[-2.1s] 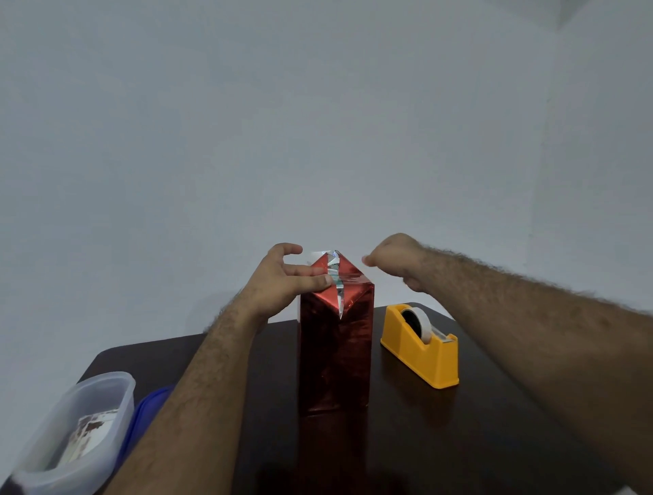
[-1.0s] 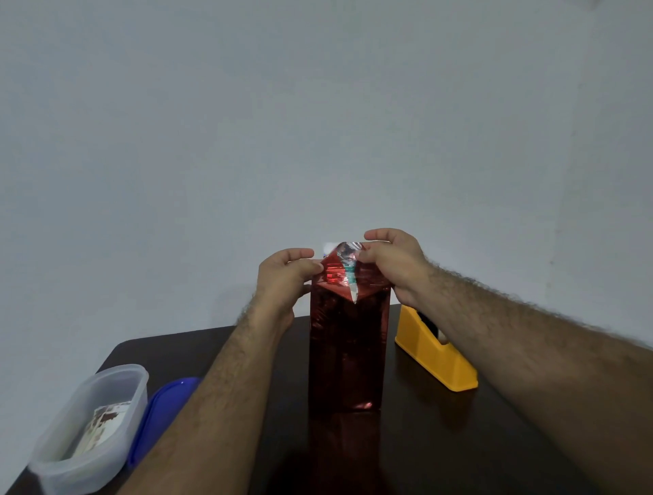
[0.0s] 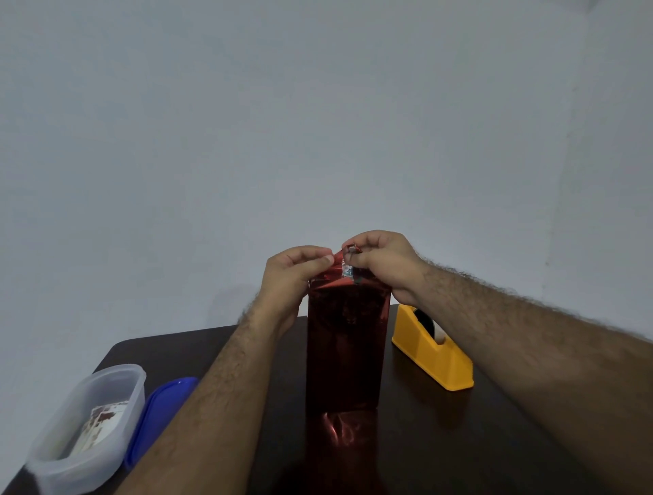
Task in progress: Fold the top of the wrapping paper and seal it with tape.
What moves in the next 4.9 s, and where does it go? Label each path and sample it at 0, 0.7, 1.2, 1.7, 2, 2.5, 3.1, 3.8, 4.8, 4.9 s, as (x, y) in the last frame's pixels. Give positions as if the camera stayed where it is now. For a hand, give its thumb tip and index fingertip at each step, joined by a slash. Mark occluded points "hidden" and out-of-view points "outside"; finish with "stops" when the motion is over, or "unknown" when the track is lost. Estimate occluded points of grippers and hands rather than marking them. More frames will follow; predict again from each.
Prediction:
box wrapped in red foil paper: (346, 335) (343, 334) (360, 327) (363, 330) (355, 335) (349, 323) (344, 329) (343, 328) (355, 330) (355, 330)
left hand: (330, 262)/(329, 258) (316, 271)/(314, 266) (337, 255)/(332, 267) (365, 271)/(346, 258) (362, 285)/(338, 254) (340, 290)/(316, 234) (327, 262)/(295, 230) (330, 258)/(317, 234) (332, 267)/(317, 231) (333, 264)/(320, 230)
right hand: (346, 259)/(344, 248) (344, 290)/(384, 240) (329, 298)/(377, 243) (336, 290)/(382, 246) (341, 310)/(388, 234) (353, 287)/(378, 236) (347, 261)/(352, 264) (348, 245)/(349, 250) (355, 261)/(352, 260) (354, 268)/(354, 267)

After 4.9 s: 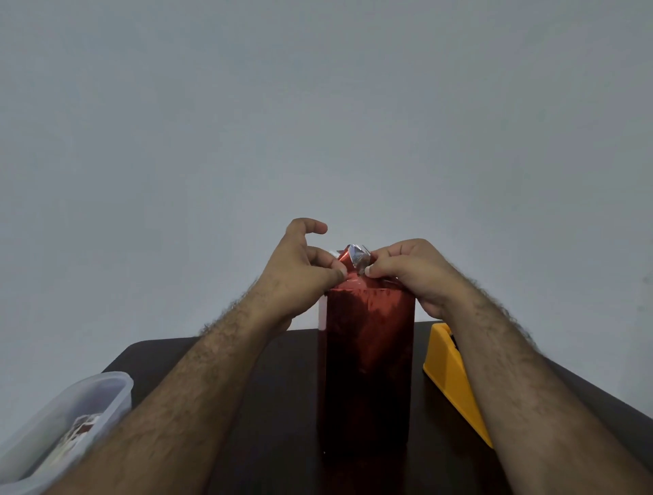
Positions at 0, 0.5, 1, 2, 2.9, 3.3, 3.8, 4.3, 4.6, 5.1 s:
piece of clear tape: hidden hidden hidden hidden hidden hidden hidden (512, 377) (438, 283) (387, 251)
left hand: (339, 273)/(325, 230) (342, 279)/(350, 236) (350, 281)/(365, 268) (350, 284)/(368, 279) (350, 281)/(368, 275) (364, 282)/(369, 276) (370, 295)/(368, 276) (369, 295)/(368, 279) (372, 296)/(369, 273) (369, 292)/(367, 272)
right hand: (368, 278)/(367, 277) (371, 288)/(376, 261) (379, 283)/(385, 261) (506, 380)/(512, 379) (515, 401)/(519, 391) (513, 399)/(518, 398) (516, 394)/(526, 399) (520, 375)/(517, 377) (451, 284)/(448, 281) (402, 245)/(398, 247)

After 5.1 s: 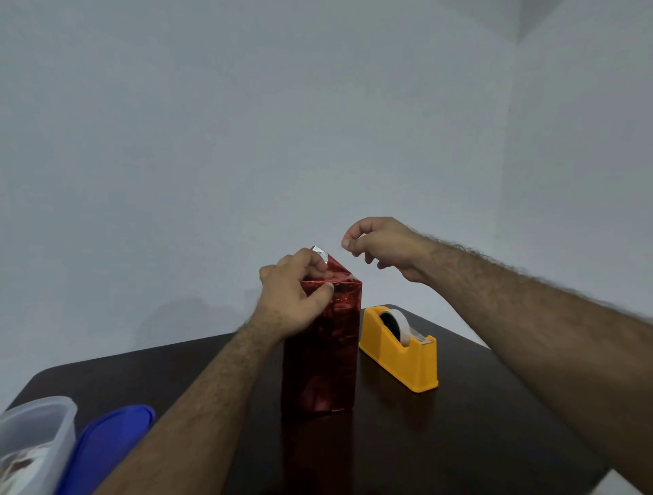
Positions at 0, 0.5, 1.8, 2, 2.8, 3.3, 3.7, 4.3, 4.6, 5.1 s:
piece of clear tape: (343, 249) (341, 274) (339, 278) (343, 277) (340, 277) (334, 272) (336, 274) (336, 274) (336, 274) hidden
left hand: (327, 284)/(323, 267) (327, 284)/(323, 268) (329, 284)/(324, 267) (330, 285)/(326, 267) (328, 286)/(328, 267) (336, 285)/(315, 257) (322, 288)/(304, 246) (338, 296)/(317, 245) (336, 286)/(314, 248) (442, 329)/(442, 330)
right hand: (349, 245)/(346, 246) (343, 271)/(349, 270) (332, 278)/(350, 291) (346, 282)/(350, 291) (333, 272)/(345, 290) (329, 268)/(343, 280) (366, 257)/(361, 277) (397, 372)/(425, 335) (399, 373)/(424, 339) (409, 377)/(417, 361)

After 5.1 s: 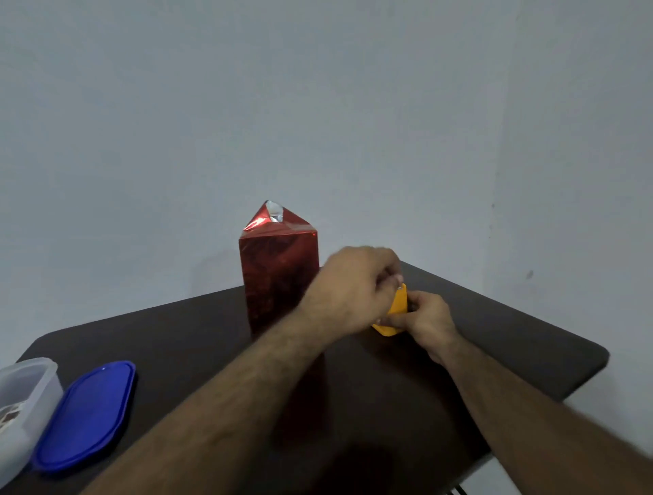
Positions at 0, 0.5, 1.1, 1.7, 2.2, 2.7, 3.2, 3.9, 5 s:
box wrapped in red foil paper: (281, 278) (281, 278) (281, 278) (281, 278) (281, 278) (281, 278) (281, 291) stops
piece of clear tape: hidden hidden hidden hidden (405, 263) (253, 204) (239, 218) (252, 235) (254, 238)
left hand: (395, 275)/(397, 277) (381, 274)/(375, 278) (384, 283)/(388, 282) (397, 302)/(374, 300) (397, 262)/(396, 271) (238, 203)/(245, 202) (215, 220)/(223, 218) (246, 228)/(249, 230) (247, 237)/(244, 232)
right hand: (376, 324)/(388, 308) (375, 319)/(387, 303) (374, 315)/(390, 305) (396, 334)/(392, 307) (393, 328)/(400, 291) (294, 201)/(304, 196) (252, 242)/(269, 241) (257, 237)/(278, 238) (257, 236)/(280, 236)

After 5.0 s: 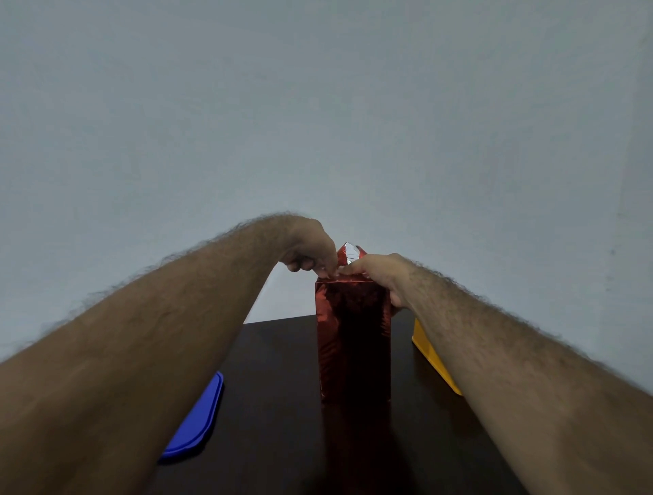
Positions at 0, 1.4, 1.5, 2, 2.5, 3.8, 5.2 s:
left hand: (324, 275)/(322, 271) (335, 271)/(310, 269) (334, 276)/(309, 275) (328, 264)/(331, 262) (336, 269)/(335, 265) (340, 255)/(340, 258) (340, 258)/(343, 251)
right hand: (333, 275)/(354, 276) (335, 276)/(358, 278) (338, 275)/(357, 277) (357, 247)/(351, 268) (348, 262)/(349, 251) (351, 255)/(353, 249) (369, 257)/(359, 248)

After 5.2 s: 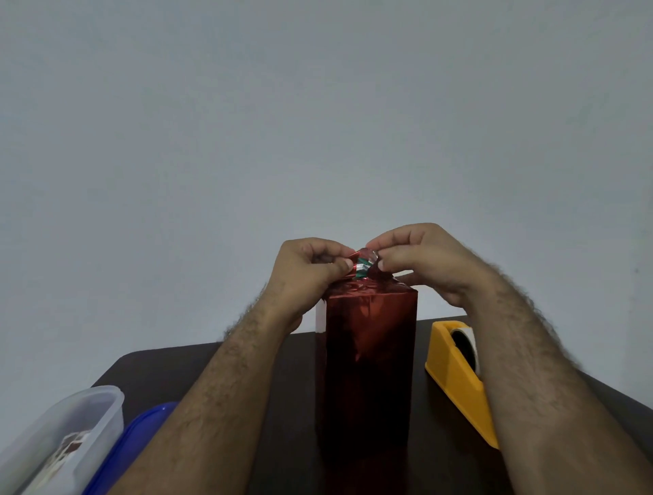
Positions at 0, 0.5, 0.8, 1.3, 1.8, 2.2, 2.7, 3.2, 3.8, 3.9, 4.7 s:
left hand: (346, 266)/(351, 258) (365, 268)/(367, 262) (367, 271)/(364, 265) (360, 276)/(358, 262) (359, 274)/(364, 269) (356, 276)/(364, 271) (350, 278)/(359, 274) (346, 267)/(357, 279) (355, 278)/(370, 268) (358, 283)/(375, 271) (359, 290)/(371, 287)
right hand: (383, 266)/(370, 254) (389, 273)/(382, 252) (386, 279)/(378, 261) (379, 263)/(369, 261) (387, 276)/(373, 254) (357, 308)/(364, 274) (353, 316)/(360, 277) (362, 313)/(365, 282) (387, 304)/(377, 282) (388, 305)/(377, 284) (407, 282)/(400, 264)

